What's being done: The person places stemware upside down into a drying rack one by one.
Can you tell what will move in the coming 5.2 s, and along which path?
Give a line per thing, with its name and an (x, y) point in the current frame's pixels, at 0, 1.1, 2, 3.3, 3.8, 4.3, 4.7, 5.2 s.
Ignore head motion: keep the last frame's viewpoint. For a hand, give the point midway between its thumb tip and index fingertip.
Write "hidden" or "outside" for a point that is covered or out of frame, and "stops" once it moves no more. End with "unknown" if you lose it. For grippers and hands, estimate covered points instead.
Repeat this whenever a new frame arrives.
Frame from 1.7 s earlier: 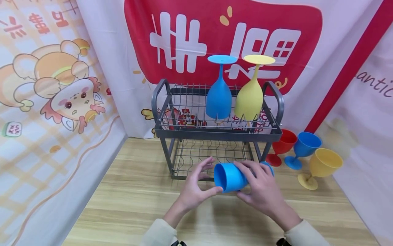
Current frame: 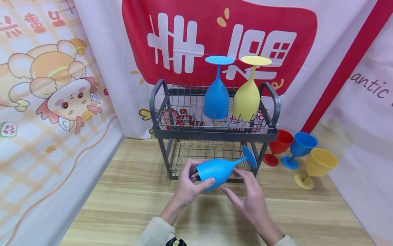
blue plastic goblet: (223, 169) (223, 179) (241, 179) (305, 129) (309, 105) (284, 92) (245, 88) (207, 88)
left hand: (206, 170) (214, 182) (184, 162) (156, 113) stops
right hand: (225, 178) (223, 179) (239, 177) (299, 130) (301, 110) (276, 97) (241, 94) (204, 94)

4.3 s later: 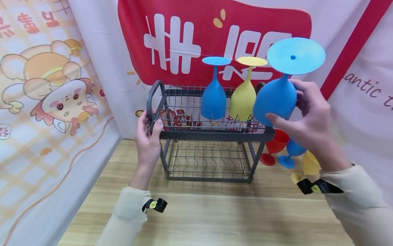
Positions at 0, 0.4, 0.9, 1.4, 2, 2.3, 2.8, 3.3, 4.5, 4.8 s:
blue plastic goblet: (280, 92) (242, 89) (203, 89) (183, 85) (178, 86) (180, 88) (181, 92) stops
right hand: (272, 97) (238, 95) (201, 94) (180, 89) (178, 90) (179, 94) (180, 98) (181, 98) (225, 107) (261, 110)

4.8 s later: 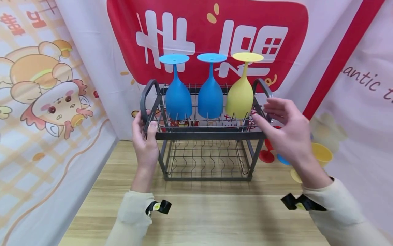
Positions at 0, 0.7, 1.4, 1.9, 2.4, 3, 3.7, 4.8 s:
yellow plastic goblet: (319, 157) (319, 157) (319, 157) (319, 157) (302, 162) (297, 166) (273, 169) (243, 166)
left hand: (147, 115) (147, 115) (147, 115) (147, 115) (147, 115) (147, 115) (146, 115) (155, 153)
right hand: (257, 108) (301, 124) (316, 145) (317, 153) (303, 156) (298, 163) (276, 164) (242, 166)

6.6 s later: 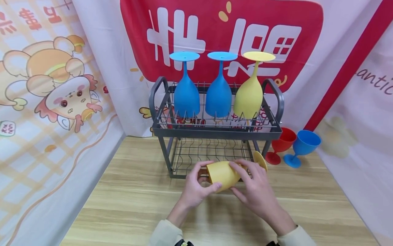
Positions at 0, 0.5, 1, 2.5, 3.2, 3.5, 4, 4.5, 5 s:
yellow plastic goblet: (230, 174) (230, 169) (229, 170) (234, 175) (233, 161) (233, 153) (235, 147) stops
left hand: (214, 173) (212, 174) (212, 178) (166, 159) stops
right hand: (226, 177) (232, 175) (229, 174) (232, 176) (231, 163) (230, 156) (232, 149) stops

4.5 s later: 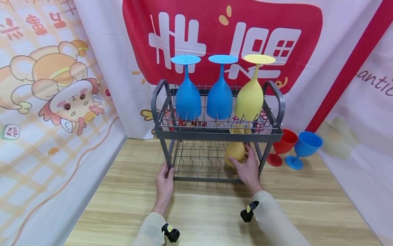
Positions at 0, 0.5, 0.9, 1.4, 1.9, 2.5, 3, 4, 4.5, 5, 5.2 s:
right hand: (234, 149) (235, 149) (237, 150) (237, 152) (239, 161) (272, 162) (285, 149) (281, 143) stops

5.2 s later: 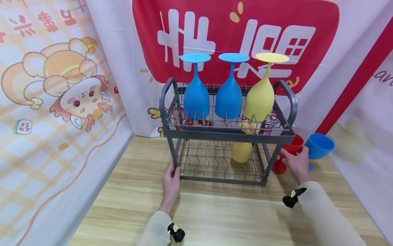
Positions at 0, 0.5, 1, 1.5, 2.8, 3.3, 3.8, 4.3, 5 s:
red plastic goblet: (290, 150) (296, 153) (302, 164) (300, 172) (247, 193) (241, 193) (239, 189) (232, 180) (238, 180)
left hand: (176, 162) (176, 162) (176, 163) (173, 164) (229, 189) (225, 189) (223, 184) (215, 178) (219, 179)
right hand: (288, 145) (295, 148) (298, 158) (295, 166) (233, 194) (227, 195) (226, 191) (233, 187) (229, 178)

